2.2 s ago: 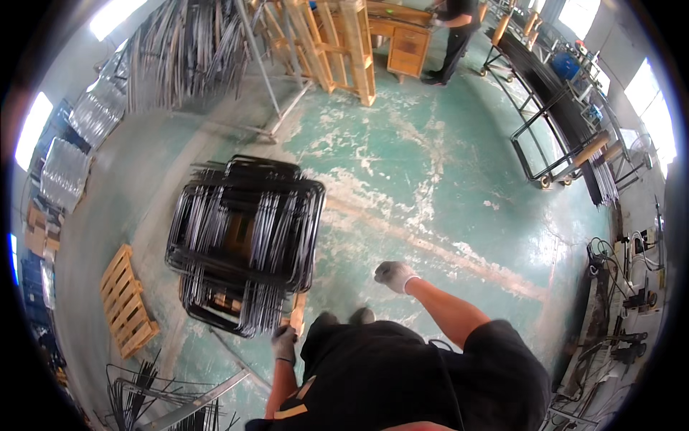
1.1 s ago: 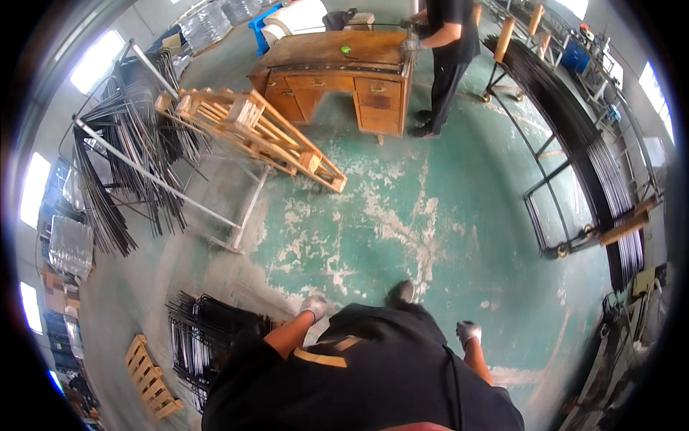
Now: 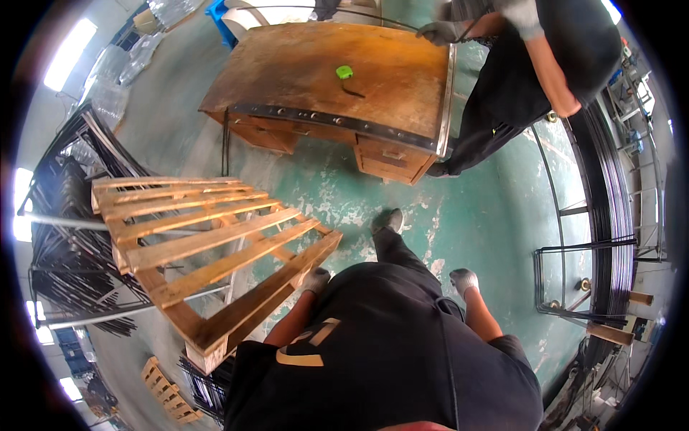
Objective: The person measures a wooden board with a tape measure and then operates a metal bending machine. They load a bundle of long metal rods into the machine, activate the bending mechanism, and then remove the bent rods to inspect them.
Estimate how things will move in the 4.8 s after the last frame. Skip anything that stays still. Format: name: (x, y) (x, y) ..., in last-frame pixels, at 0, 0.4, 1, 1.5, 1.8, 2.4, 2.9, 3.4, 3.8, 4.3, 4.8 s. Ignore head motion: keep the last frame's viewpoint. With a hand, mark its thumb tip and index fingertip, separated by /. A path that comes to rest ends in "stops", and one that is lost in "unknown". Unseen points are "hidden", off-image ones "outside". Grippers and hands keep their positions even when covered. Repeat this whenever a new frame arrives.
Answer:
left hand: (328, 274)/(325, 275) (323, 215)/(324, 220) (334, 191)/(332, 195) (332, 190)/(331, 194) (326, 196)/(326, 198) (328, 192)/(328, 194) (334, 188)/(332, 192) (332, 190)/(331, 193) (329, 191)/(330, 194) stops
right hand: (453, 281)/(453, 281) (457, 207)/(455, 207) (458, 248)/(456, 251) (452, 225)/(452, 229) (450, 233)/(451, 235) (450, 229)/(451, 232) (454, 226)/(454, 229) (456, 230)/(455, 230) (452, 231)/(453, 231) (449, 224)/(448, 225) (445, 220)/(445, 223)

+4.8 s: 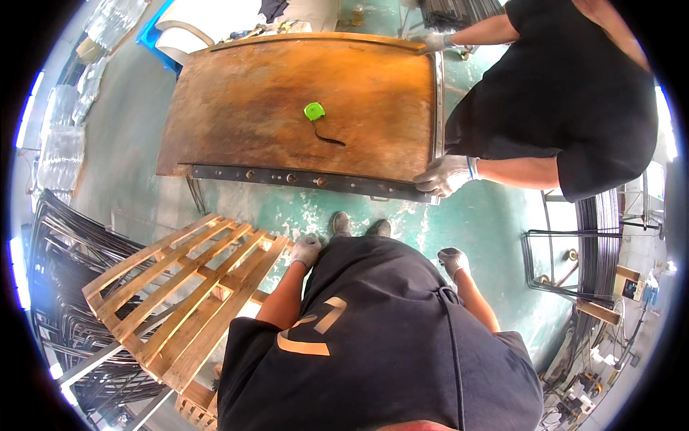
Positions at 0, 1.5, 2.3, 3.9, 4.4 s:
left hand: (317, 240)/(317, 244) (322, 237)/(323, 240) (322, 239)/(321, 241) (251, 167)/(260, 158) (220, 186)/(222, 173)
right hand: (440, 254)/(440, 254) (441, 253)/(441, 253) (441, 253)/(441, 254) (251, 180)/(242, 162) (219, 183)/(221, 177)

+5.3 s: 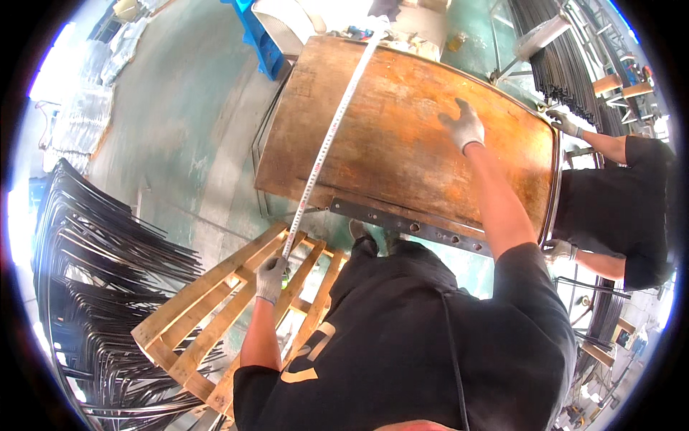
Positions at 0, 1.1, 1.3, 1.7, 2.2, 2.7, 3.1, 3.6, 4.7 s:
green tape measure: (283, 274) (280, 249) (282, 247) (286, 241) (286, 243) (294, 242) (293, 244) (284, 242) (294, 239)
left hand: (283, 259)/(287, 265) (279, 232)/(283, 240) (282, 230)/(286, 238) (285, 224)/(289, 230) (288, 220)/(292, 228) (290, 218)/(294, 229) (288, 219)/(293, 228) (284, 223)/(287, 230) (291, 214)/(297, 225)

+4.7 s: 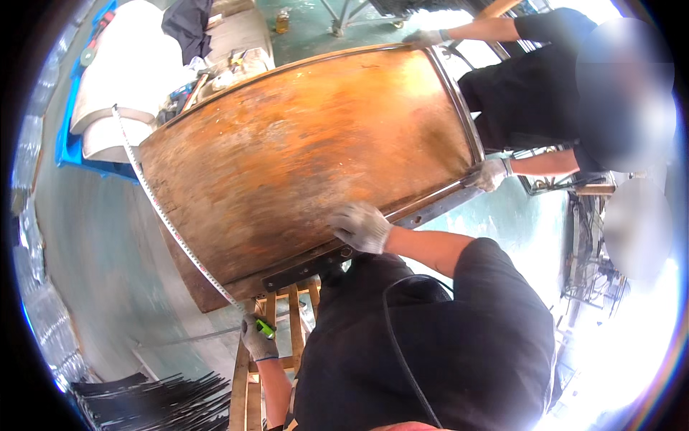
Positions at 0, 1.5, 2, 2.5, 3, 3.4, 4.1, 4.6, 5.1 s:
green tape measure: (264, 328) (283, 298) (273, 296) (273, 295) (271, 294) (271, 297) (264, 307) (259, 311) (258, 309)
left hand: (244, 315)/(256, 318) (260, 285)/(278, 288) (248, 282)/(266, 284) (248, 283)/(264, 284) (247, 280)/(263, 281) (244, 284)/(261, 285) (237, 299)/(251, 295) (236, 303)/(246, 301) (236, 300)/(245, 299)
right hand: (338, 231)/(333, 222) (398, 225)/(400, 220) stops

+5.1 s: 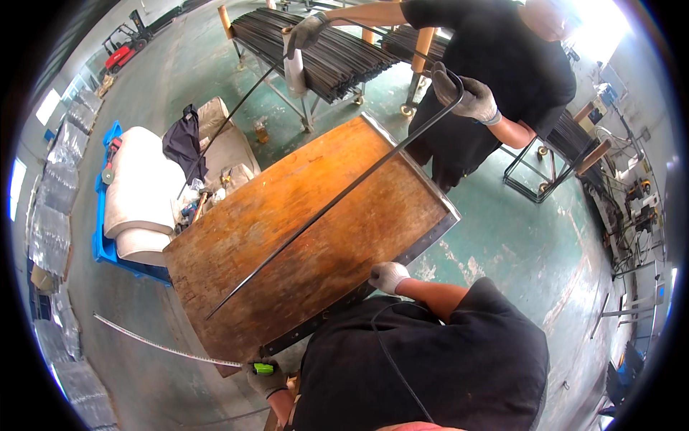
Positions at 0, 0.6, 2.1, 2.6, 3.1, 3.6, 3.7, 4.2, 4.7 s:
green tape measure: (263, 369) (263, 367) (264, 366) (270, 362) (275, 360) (279, 360) (279, 360) (275, 364) (273, 372)
left hand: (244, 362)/(251, 360) (241, 360)/(252, 359) (246, 357)/(254, 355) (248, 353)/(260, 353) (253, 348)/(265, 349) (258, 347)/(271, 349) (259, 347)/(272, 349) (255, 353)/(268, 353) (254, 360)/(264, 361)
right hand: (371, 280)/(375, 277) (372, 279)/(375, 277) (384, 280)/(390, 277) (383, 279)/(389, 277) (382, 280)/(388, 277) (383, 279)/(389, 276) (383, 279)/(389, 276) (384, 276)/(389, 272) (377, 275)/(383, 272)

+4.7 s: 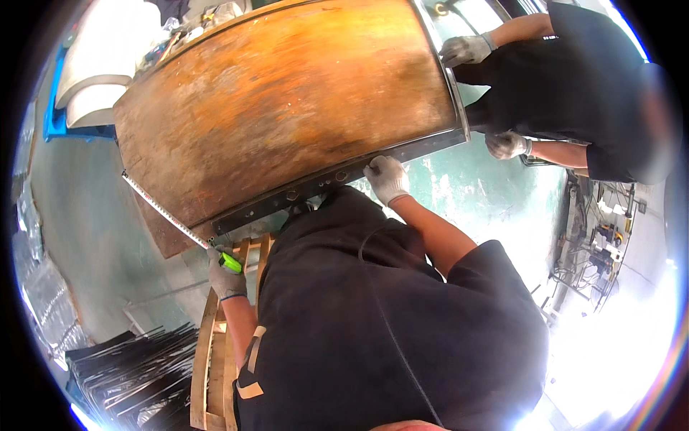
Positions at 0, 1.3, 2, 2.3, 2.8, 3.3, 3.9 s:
left hand: (209, 248)/(220, 248) (206, 246)/(219, 245) (208, 243)/(221, 243) (204, 245)/(216, 245) (193, 240)/(209, 240) stops
right hand: (368, 169)/(375, 168) (362, 183)/(365, 170) (366, 183)/(366, 171) (354, 199)/(348, 183) (358, 188)/(361, 172) (363, 191)/(365, 175) (354, 196)/(351, 177)

